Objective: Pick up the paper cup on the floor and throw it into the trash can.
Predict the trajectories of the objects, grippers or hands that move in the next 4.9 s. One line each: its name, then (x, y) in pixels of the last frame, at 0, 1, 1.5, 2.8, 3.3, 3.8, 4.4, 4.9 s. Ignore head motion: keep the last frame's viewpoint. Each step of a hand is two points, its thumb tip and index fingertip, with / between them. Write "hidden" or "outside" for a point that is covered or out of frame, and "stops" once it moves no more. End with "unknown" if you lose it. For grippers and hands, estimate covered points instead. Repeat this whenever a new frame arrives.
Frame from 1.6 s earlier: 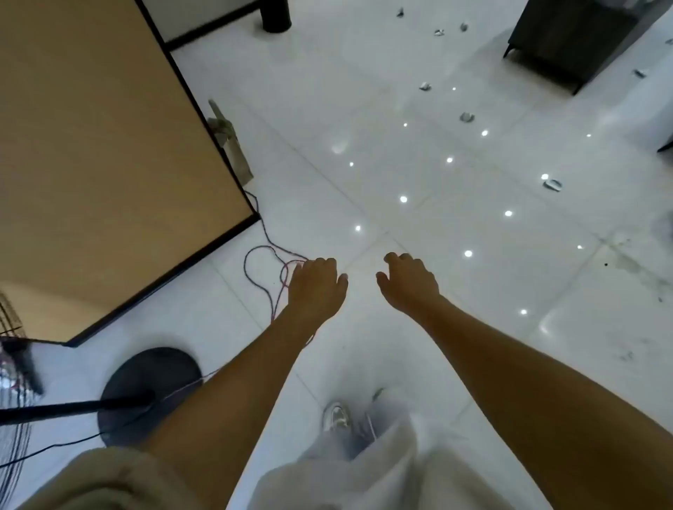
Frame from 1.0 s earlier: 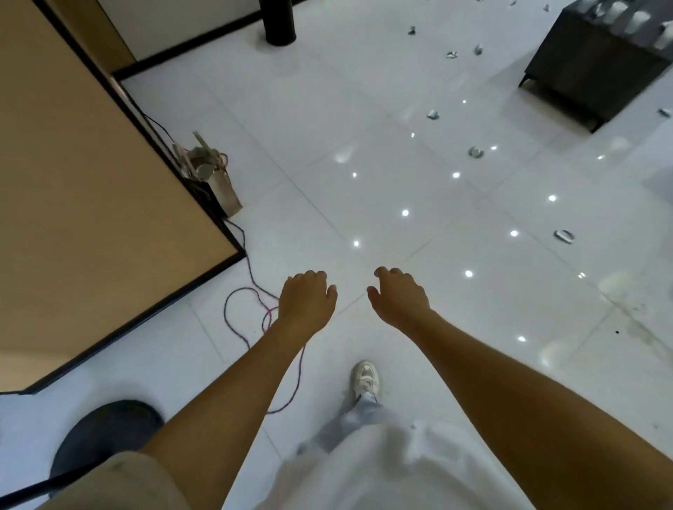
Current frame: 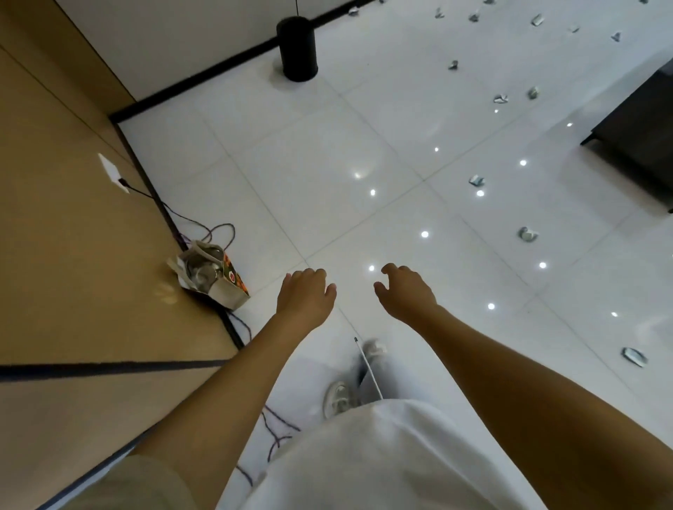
left hand: (331, 282)/(321, 280) (333, 40)/(327, 49) outside outside outside outside outside (351, 4)/(349, 4)
right hand: (379, 280)/(385, 268) (372, 48)/(377, 49) outside outside outside outside outside (353, 5)/(358, 5)

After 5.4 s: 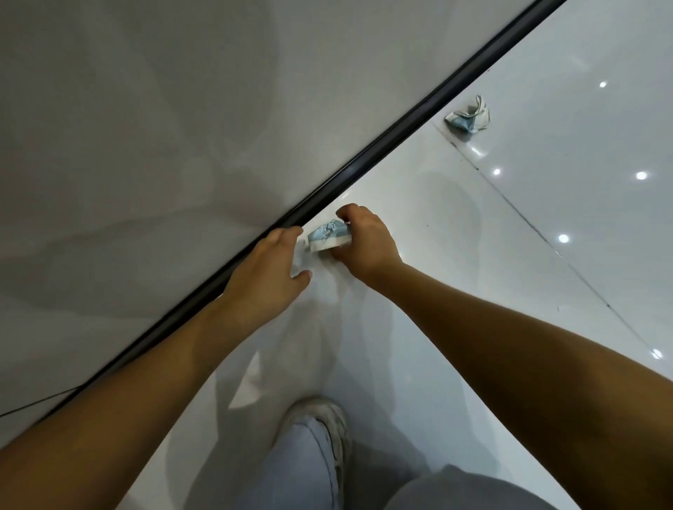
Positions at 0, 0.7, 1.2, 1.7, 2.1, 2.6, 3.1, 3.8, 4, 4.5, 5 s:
flattened blue and white paper cup: (330, 234) (368, 248) (369, 200) (359, 205) (365, 213) hidden hidden hidden hidden hidden hidden
crumpled blue and white paper cup: (468, 118) (468, 118) (468, 118) (456, 117) (432, 199) hidden hidden hidden hidden hidden hidden
left hand: (312, 267)/(301, 223) (371, 259)/(371, 218) (374, 207)/(372, 189) (367, 211)/(363, 186) (372, 222)/(365, 200) unknown
right hand: (323, 246)/(337, 211) (368, 254)/(382, 239) (454, 132)/(479, 100) (438, 129)/(463, 102) (428, 198)/(439, 174) unknown

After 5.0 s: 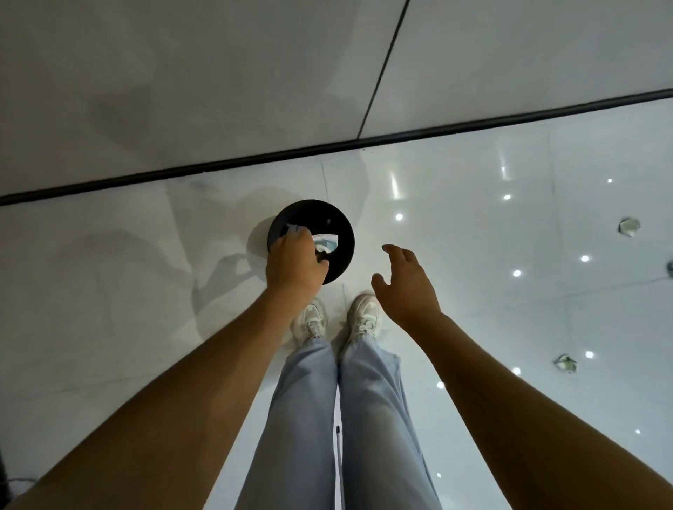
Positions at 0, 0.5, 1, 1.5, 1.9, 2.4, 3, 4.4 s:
crumpled green and white paper cup: (566, 364) (566, 364) (566, 364) (566, 364) (566, 364) (566, 364) (566, 364) (631, 390)
left hand: (325, 255)/(308, 236) (527, 240)/(489, 195) unknown
right hand: (375, 270)/(385, 240) (628, 270)/(654, 208) unknown

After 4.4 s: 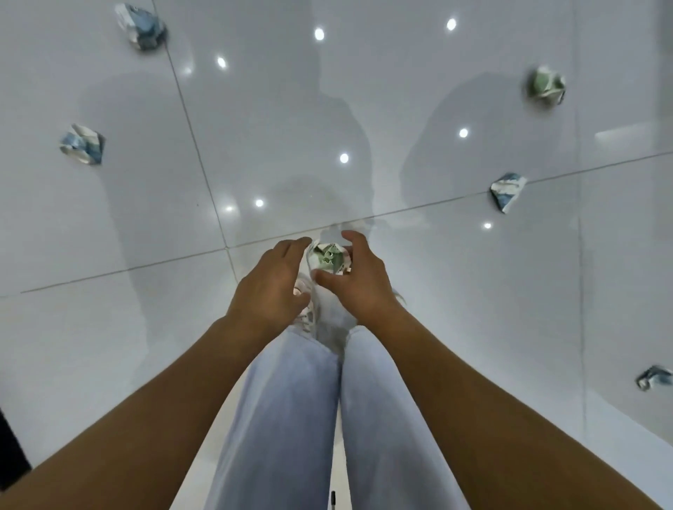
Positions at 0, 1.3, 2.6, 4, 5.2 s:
crumpled green and white paper cup: (330, 259) (586, 126) (494, 138) hidden outside
crumpled blue and white paper cup: (507, 191) (507, 191) (543, 149) hidden outside
left hand: (311, 288)/(309, 234) (613, 139)/(605, 88) (503, 145)/(501, 108) unknown
right hand: (310, 271)/(339, 230) (623, 189)/(639, 168) (533, 161)/(545, 127) unknown

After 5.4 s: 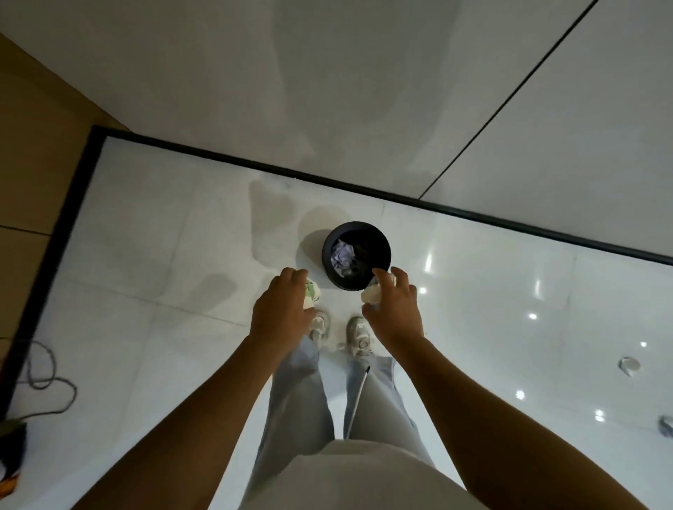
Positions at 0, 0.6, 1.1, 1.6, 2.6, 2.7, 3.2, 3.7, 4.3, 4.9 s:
crumpled green and white paper cup: (311, 293) (328, 258) hidden hidden hidden hidden hidden hidden hidden hidden
crushed pale blue and white paper cup: (629, 366) (629, 366) (629, 366) (629, 366) (629, 366) (629, 366) (629, 366) (629, 366) (629, 366) outside
left hand: (316, 302)/(305, 267) (328, 266)/(327, 239) (369, 271)/(370, 244) (451, 325)/(452, 306) outside outside outside outside outside outside
right hand: (368, 303)/(376, 268) (360, 275)/(374, 253) (391, 299)/(405, 284) (478, 351)/(494, 338) outside outside outside outside (628, 363)/(644, 375) outside

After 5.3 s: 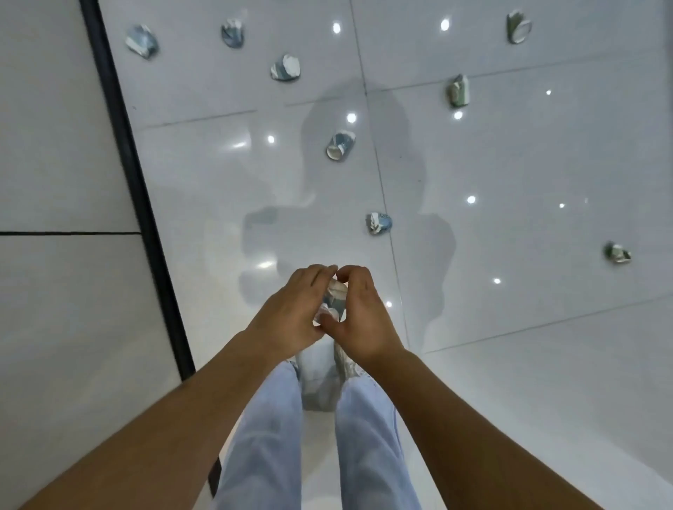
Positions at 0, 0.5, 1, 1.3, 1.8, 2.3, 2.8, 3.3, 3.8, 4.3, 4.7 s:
crushed pale blue and white paper cup: (332, 300) (296, 227) (336, 182) (340, 190) (354, 191) (494, 131) outside outside outside outside outside
crumpled blue paper cup: (379, 223) (379, 223) (379, 223) (378, 221) (378, 224) (516, 222) outside outside outside outside outside
left hand: (330, 318)/(339, 265) (293, 248)/(288, 213) (334, 197)/(336, 166) (338, 200)/(345, 173) (353, 199)/(364, 173) (486, 142)/(521, 95) outside outside outside outside outside
right hand: (316, 311)/(333, 271) (391, 245)/(410, 207) (400, 218)/(413, 200) (376, 220)/(392, 205) (378, 219)/(387, 208) (547, 219)/(566, 192) outside outside outside outside outside

